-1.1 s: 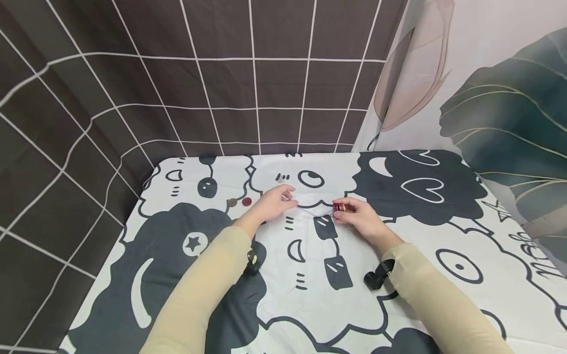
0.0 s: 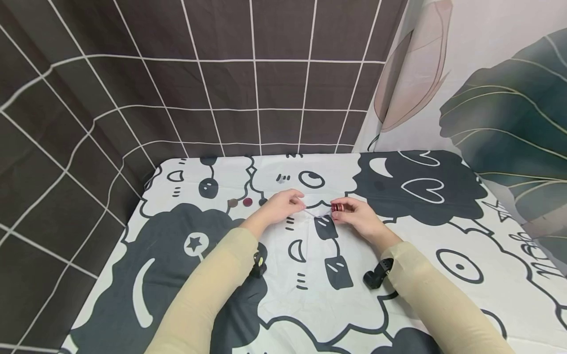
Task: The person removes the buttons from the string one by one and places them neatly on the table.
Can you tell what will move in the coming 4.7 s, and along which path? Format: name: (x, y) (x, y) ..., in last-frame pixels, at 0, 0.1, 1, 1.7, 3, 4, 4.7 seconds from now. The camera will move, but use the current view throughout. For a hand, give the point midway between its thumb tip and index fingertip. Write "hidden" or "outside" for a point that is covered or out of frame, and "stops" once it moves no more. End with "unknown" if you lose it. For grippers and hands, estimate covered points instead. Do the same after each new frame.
thin white string: (315, 214) (314, 214) (321, 214) (326, 213) hidden hidden (330, 211)
left hand: (308, 201) (310, 202) (319, 205) (326, 207) (336, 212) (336, 211) (330, 212)

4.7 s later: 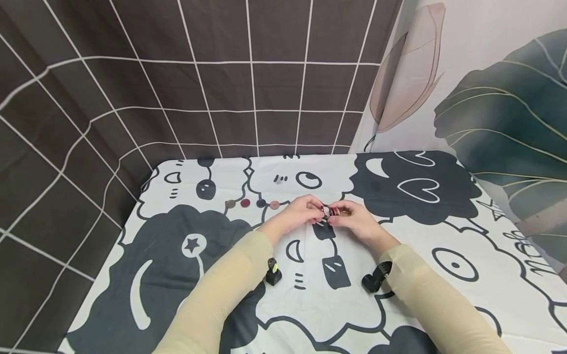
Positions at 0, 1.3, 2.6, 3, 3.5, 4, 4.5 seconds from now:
dark red button: (322, 209) (310, 206) (299, 200) (296, 200) (292, 200) (286, 199) (283, 198)
thin white string: (327, 211) (321, 209) (316, 207) (316, 207) (314, 207) stops
left hand: (328, 212) (316, 207) (304, 202) (301, 201) (297, 202) (291, 201) (288, 200)

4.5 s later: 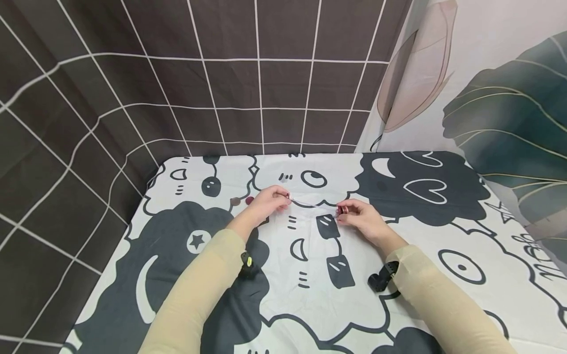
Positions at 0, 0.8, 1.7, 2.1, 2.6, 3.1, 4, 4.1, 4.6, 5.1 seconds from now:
dark red button: (288, 197) (283, 198) (265, 195) (259, 192) (253, 192) (240, 194) (231, 203) (231, 205) (231, 208) (232, 209)
left hand: (293, 198) (288, 199) (269, 196) (263, 193) (258, 192) (243, 193) (233, 206) (233, 207) (235, 212) (235, 213)

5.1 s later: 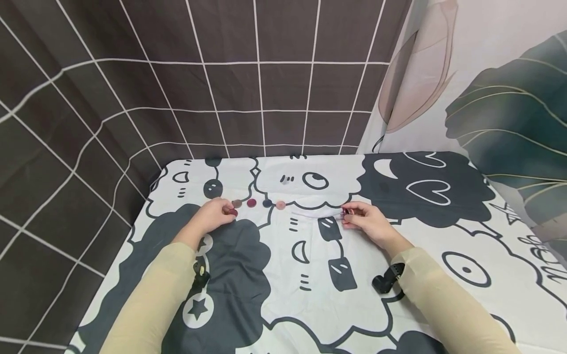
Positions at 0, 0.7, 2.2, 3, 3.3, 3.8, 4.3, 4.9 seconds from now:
left hand: (236, 215) (235, 209) (259, 200) (275, 200) (279, 201) (285, 202) (289, 202) (292, 202)

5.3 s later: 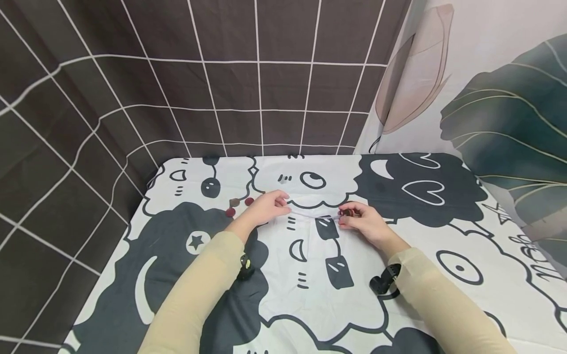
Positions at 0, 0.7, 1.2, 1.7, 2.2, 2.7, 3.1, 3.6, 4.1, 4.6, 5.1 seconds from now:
thin white string: (315, 217) (316, 217) (317, 217) (320, 217) (324, 216) (327, 215) (330, 216) stops
left hand: (294, 204) (300, 206) (303, 207) (310, 208) (317, 209) (324, 211) (329, 211) (336, 211) (341, 215) (339, 215) (335, 214)

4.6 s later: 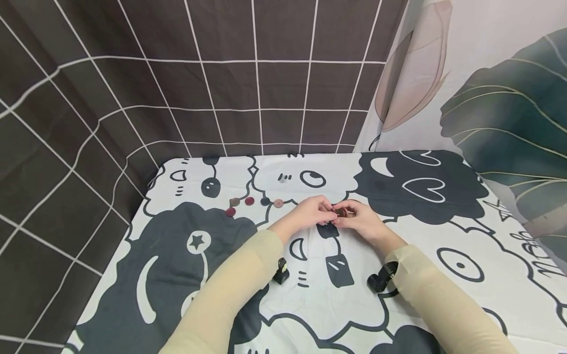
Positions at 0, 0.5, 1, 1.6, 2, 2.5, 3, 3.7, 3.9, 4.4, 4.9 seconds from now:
maroon button: (333, 210) (329, 210) (329, 211) (328, 211) (328, 211) (328, 211) (328, 211) (326, 211) (326, 210) (321, 208) (315, 206)
right hand: (337, 216) (341, 213) stops

